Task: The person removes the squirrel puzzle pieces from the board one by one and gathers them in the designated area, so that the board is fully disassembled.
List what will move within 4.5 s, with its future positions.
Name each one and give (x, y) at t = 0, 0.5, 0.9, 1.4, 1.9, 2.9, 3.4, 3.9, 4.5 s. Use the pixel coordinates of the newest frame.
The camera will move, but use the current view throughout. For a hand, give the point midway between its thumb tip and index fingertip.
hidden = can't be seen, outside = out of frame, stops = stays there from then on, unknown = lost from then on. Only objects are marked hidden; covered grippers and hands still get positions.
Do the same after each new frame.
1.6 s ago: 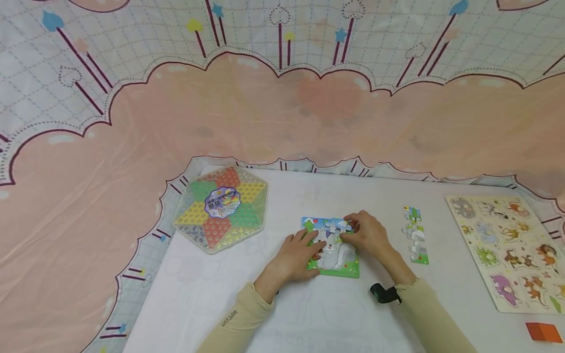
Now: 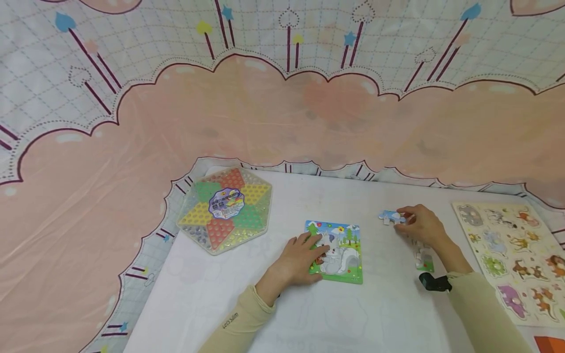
right hand: (389, 220) (392, 219) (394, 219) (394, 219) (385, 215) (332, 251) (331, 250) (330, 250) (336, 245)

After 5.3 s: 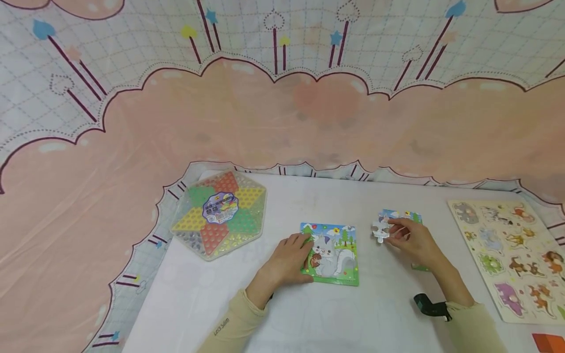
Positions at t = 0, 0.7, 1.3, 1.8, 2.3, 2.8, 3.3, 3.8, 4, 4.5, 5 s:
squirrel face puzzle piece: (381, 230) (393, 233) (394, 234) (392, 232) (390, 231) (389, 230) (389, 230) (393, 236) stops
right hand: (380, 232) (392, 237) (393, 239) (388, 228) (379, 227) (379, 227) (379, 226) (343, 250) (329, 264) (326, 270) (326, 271)

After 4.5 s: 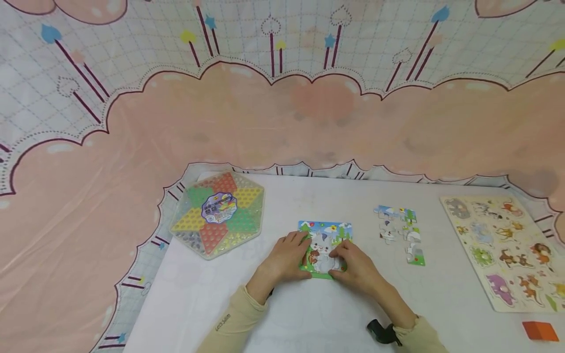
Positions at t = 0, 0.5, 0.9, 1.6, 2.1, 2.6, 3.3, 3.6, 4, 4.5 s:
squirrel body puzzle piece: (325, 264) (325, 264) (325, 263) (362, 250) (383, 248) (390, 253) stops
right hand: (324, 266) (324, 267) (324, 267) (360, 251) (381, 250) (387, 254) (386, 255) (384, 250) (356, 240) (314, 241)

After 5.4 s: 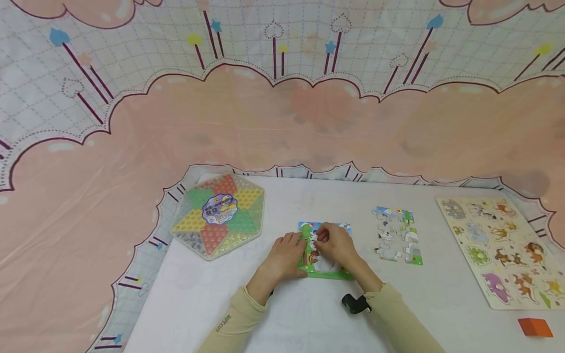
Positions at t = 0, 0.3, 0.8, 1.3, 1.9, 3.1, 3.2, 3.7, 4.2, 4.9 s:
treetop corner puzzle piece: (310, 230) (310, 231) (322, 221) (339, 216) (349, 213) (363, 210) stops
right hand: (309, 240) (310, 238) (321, 226) (337, 221) (348, 216) (363, 213) stops

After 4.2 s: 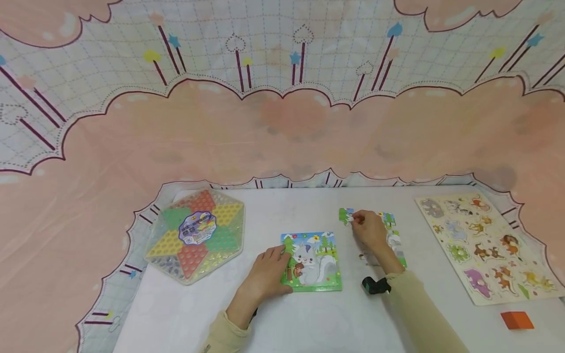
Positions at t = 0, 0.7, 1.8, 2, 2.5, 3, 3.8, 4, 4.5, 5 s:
puzzle piece with foliage and acorn top: (293, 256) (293, 256) (293, 256) (293, 256) (294, 258) (295, 256) (296, 254) (299, 249) (325, 242) (341, 234)
right hand: (347, 220) (348, 221) (306, 250) (297, 259) (292, 261) (292, 261) (293, 258) (300, 252) (321, 244) (337, 236)

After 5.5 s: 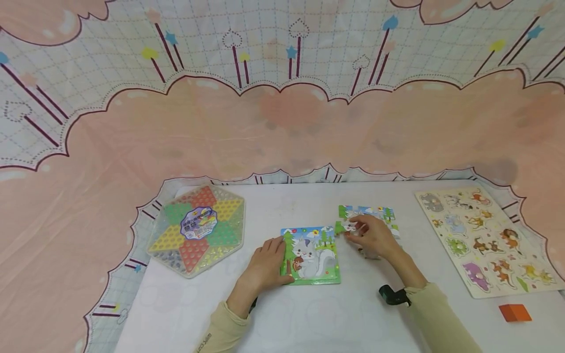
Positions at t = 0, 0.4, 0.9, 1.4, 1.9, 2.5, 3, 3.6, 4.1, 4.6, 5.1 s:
right hand: (342, 229) (345, 229) (346, 231) (346, 232) (341, 230) (311, 250) (294, 264) (289, 271) (290, 271) (289, 272) (301, 263)

